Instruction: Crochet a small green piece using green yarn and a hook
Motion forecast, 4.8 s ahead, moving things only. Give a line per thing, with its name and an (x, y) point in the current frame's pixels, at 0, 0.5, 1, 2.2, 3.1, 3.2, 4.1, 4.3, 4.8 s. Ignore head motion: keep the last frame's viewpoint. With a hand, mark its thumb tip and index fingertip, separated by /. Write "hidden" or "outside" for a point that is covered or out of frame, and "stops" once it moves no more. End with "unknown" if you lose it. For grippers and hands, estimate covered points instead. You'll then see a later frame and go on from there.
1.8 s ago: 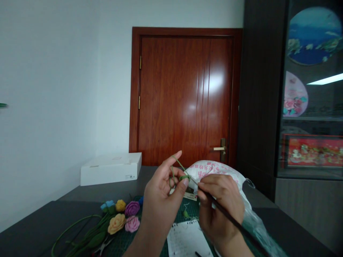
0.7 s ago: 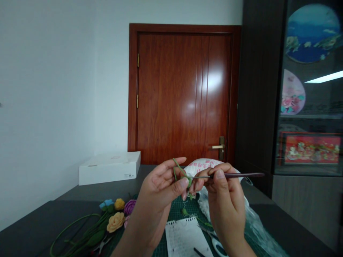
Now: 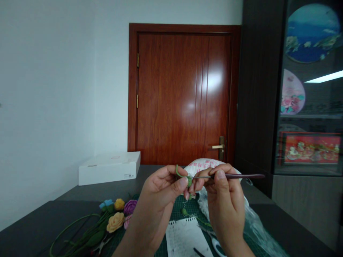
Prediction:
crochet hook with dark handle: (228, 176) (229, 177) (230, 178) (229, 177) (229, 177) (222, 173) (222, 169) (232, 173) (223, 226)
left hand: (192, 178)/(190, 178) (193, 180)/(190, 180) (194, 179)/(192, 180) (194, 178)/(194, 181) (197, 183)/(194, 180) (198, 185)/(194, 176) (196, 185)/(186, 162) stops
right hand: (218, 171)/(212, 181) (219, 170)/(212, 181) (219, 171)/(212, 180) (218, 170)/(214, 181) (215, 170)/(210, 180) (210, 168)/(207, 179) (216, 169)/(211, 173) (219, 173)/(213, 176) (194, 193)/(191, 196)

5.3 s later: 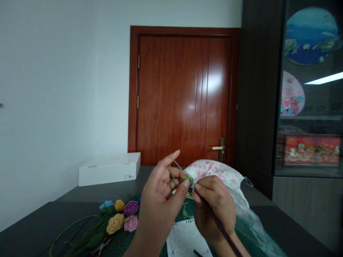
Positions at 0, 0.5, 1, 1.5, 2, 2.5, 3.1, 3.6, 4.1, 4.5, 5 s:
crochet hook with dark handle: (214, 218) (207, 171) (228, 197) (216, 176) (224, 171) (236, 209) (220, 229) (227, 177) (209, 181) (231, 201) (216, 177)
small green crochet piece: (187, 182) (188, 185) (195, 192) (192, 189) (189, 184) (188, 184) (192, 188) (185, 183) (187, 185) (193, 194) (192, 188)
left hand: (191, 180)/(178, 154) (190, 182)/(180, 153) (197, 189)/(192, 161) (195, 186)/(189, 160) (195, 184)/(187, 162) (194, 184)/(184, 161) (200, 189)/(188, 163) (192, 182)/(175, 149) (190, 182)/(176, 147) (195, 191)/(192, 159) (196, 187)/(186, 155)
right hand: (195, 194)/(192, 193) (204, 167)/(204, 180) (211, 190)/(209, 191) (212, 174)/(207, 179) (218, 171)/(212, 173) (208, 198)/(204, 194) (197, 192)/(197, 197) (212, 176)/(207, 182) (198, 175)/(201, 184) (213, 194)/(212, 194) (211, 174)/(206, 180)

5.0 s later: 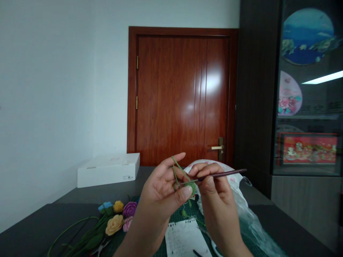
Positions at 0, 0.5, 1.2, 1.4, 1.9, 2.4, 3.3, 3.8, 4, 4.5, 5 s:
crochet hook with dark handle: (214, 176) (224, 171) (226, 227) (218, 219) (225, 208) (214, 183) (216, 177) (216, 172) (216, 171) (224, 171) (239, 222)
small green crochet piece: (191, 188) (188, 185) (184, 183) (188, 188) (183, 180) (188, 185) (189, 186) stops
left hand: (194, 187)/(184, 155) (193, 184)/(184, 158) (192, 187)/(184, 161) (196, 190)/(186, 161) (189, 181)/(173, 150) (192, 183)/(174, 149) (194, 187)/(182, 154) (197, 191)/(184, 158) (197, 191)/(184, 159) (195, 188)/(183, 160) (198, 191)/(185, 162)
right hand: (210, 174)/(204, 180) (218, 171)/(212, 174) (198, 193)/(194, 196) (196, 192)/(195, 197) (202, 192)/(199, 191) (195, 180)/(200, 184) (206, 176)/(202, 180) (212, 172)/(208, 177) (213, 171)/(210, 175) (221, 173)/(215, 176) (216, 216)/(211, 207)

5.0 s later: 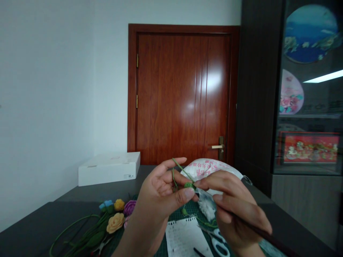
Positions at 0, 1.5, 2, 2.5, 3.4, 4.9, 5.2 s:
crochet hook with dark handle: (241, 222) (219, 175) (217, 175) (210, 173) (224, 173) (248, 216) (234, 222)
small green crochet piece: (190, 187) (198, 191) (198, 195) (199, 194) (196, 191) stops
left hand: (199, 190)/(186, 161) (201, 189)/(191, 169) (195, 184)/(190, 168) (194, 189)/(193, 165) (197, 192)/(187, 163) (201, 194)/(189, 164) (200, 196)/(184, 158)
right hand: (217, 215)/(212, 207) (222, 169)/(215, 180) (218, 168)/(213, 181) (211, 166)/(207, 179) (223, 169)/(218, 179) (211, 207)/(218, 200) (205, 205)/(207, 208)

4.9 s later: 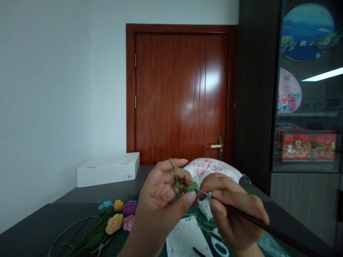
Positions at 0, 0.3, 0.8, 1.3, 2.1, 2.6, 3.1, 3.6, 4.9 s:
crochet hook with dark handle: (244, 215) (230, 221) (241, 189) (208, 174) (233, 189) (238, 206) (217, 178) (222, 172) (222, 223)
small green crochet piece: (191, 188) (191, 191) (187, 185) (187, 196) (191, 192) (196, 202) (192, 201) (190, 190) (190, 192)
left hand: (198, 193)/(186, 164) (197, 196)/(181, 158) (192, 183)/(162, 142) (191, 198)/(177, 147) (195, 195)/(178, 150) (199, 206)/(188, 156) (196, 202)/(190, 156) (197, 190)/(178, 153) (196, 191)/(177, 154)
right hand: (208, 207)/(214, 200) (202, 205)/(204, 208) (220, 184)/(215, 186) (210, 166)/(207, 180) (217, 188)/(214, 188) (222, 205)/(218, 200) (220, 169)/(215, 186) (218, 171)/(210, 175) (196, 199)/(197, 205)

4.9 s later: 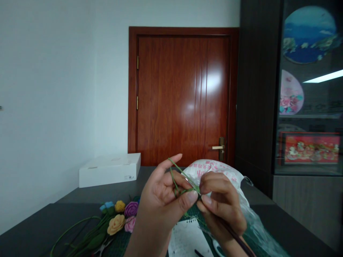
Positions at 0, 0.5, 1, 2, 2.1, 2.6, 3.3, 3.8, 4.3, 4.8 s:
crochet hook with dark handle: (225, 225) (230, 180) (205, 176) (209, 176) (211, 175) (208, 176) (211, 172) (210, 174) (205, 179) (201, 232)
small green crochet piece: (192, 193) (185, 186) (189, 195) (192, 198) (192, 198) (191, 201) (194, 195) (188, 185) (184, 192) (183, 244)
left hand: (199, 192)/(180, 155) (191, 183)/(163, 142) (194, 191)/(173, 144) (194, 194)/(179, 147) (196, 195)/(179, 147) (194, 198)/(180, 148) (199, 198)/(185, 152) (196, 188)/(182, 153) (187, 186)/(181, 167) (187, 245)/(171, 200)
right hand: (199, 200)/(200, 206) (214, 178)/(209, 182) (208, 168)/(201, 179) (209, 169)/(203, 180) (209, 171)/(203, 181) (209, 168)/(204, 177) (209, 166)/(206, 177) (195, 173)/(194, 179) (185, 181)/(187, 184) (186, 233)/(187, 238)

